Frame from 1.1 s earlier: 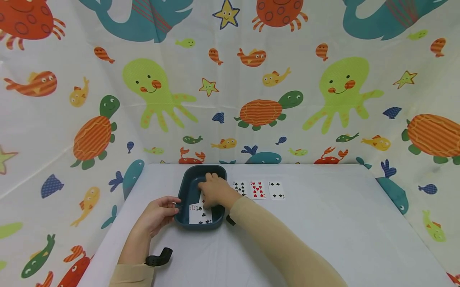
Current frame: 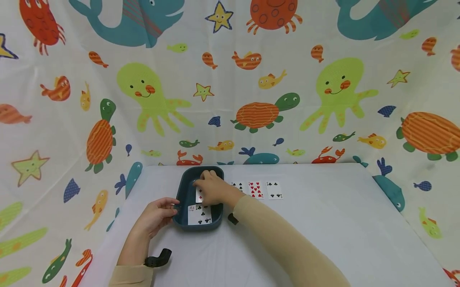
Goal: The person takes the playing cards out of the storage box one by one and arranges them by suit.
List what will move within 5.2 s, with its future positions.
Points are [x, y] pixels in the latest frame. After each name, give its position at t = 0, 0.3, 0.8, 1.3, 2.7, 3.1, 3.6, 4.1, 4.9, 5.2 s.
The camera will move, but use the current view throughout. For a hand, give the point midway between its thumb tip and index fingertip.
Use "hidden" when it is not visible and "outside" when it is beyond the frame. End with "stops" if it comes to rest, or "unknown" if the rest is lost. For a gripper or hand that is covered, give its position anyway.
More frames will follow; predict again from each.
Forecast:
six of diamonds playing card: [201, 195] [200, 194] [208, 193] [228, 191] [280, 187] [287, 188] [291, 189] stops
right hand: [192, 195] [192, 194] [200, 194] [219, 192] [274, 187] [281, 187] [285, 188] [282, 187] [249, 196] [238, 199]

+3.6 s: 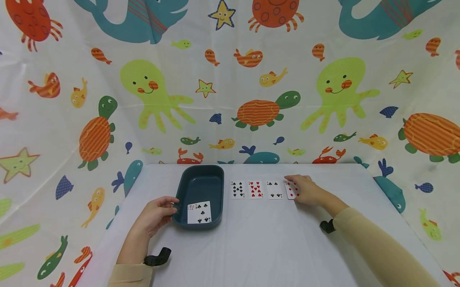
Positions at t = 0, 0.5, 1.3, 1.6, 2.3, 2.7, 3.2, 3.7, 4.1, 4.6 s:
right hand: [285, 188] [282, 187] [249, 196] [239, 199] [215, 205] [204, 204] [195, 204] [188, 209] [190, 212] [190, 212]

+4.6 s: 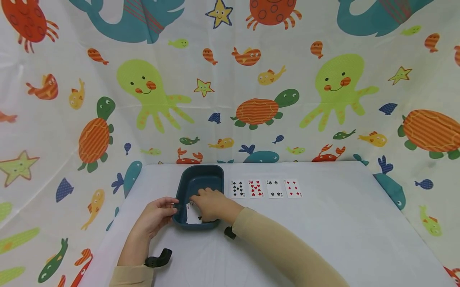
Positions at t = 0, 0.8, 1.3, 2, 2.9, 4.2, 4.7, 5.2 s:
five of clubs playing card: [196, 212] [196, 210] [196, 204] [205, 200] [231, 197] [273, 208] [279, 212] [280, 213]
right hand: [190, 212] [187, 210] [187, 206] [195, 201] [221, 199] [265, 209] [271, 215] [273, 212]

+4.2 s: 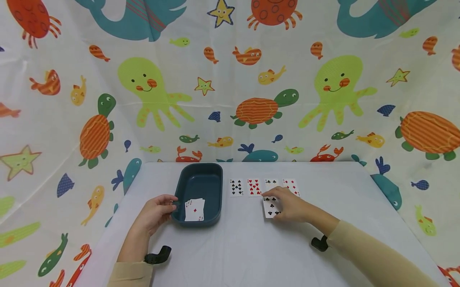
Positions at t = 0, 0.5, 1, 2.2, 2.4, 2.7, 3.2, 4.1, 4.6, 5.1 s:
right hand: [264, 208] [269, 213] [271, 210] [216, 205] [209, 203] [199, 201] [184, 201] [184, 208] stops

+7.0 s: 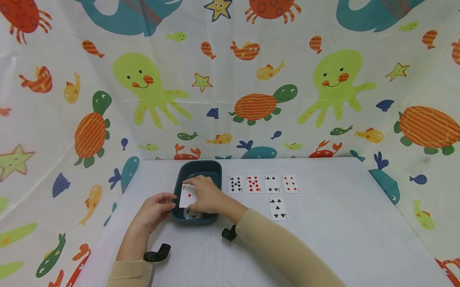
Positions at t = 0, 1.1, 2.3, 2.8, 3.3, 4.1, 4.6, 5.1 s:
ace of diamonds playing card: [189, 195] [225, 195] [276, 208] [293, 210] [299, 208] stops
right hand: [180, 196] [217, 195] [271, 208] [288, 210] [294, 209] [284, 206] [253, 202] [218, 202]

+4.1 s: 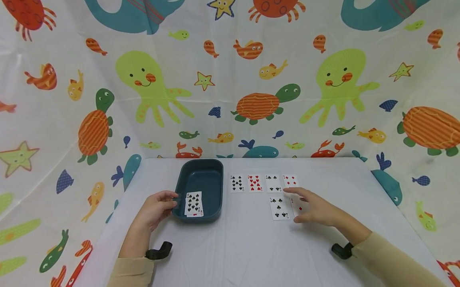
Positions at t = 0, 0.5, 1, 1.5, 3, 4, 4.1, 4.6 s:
right hand: [285, 205] [255, 201] [219, 201] [198, 195] [183, 203] [184, 199] [184, 198] [183, 195]

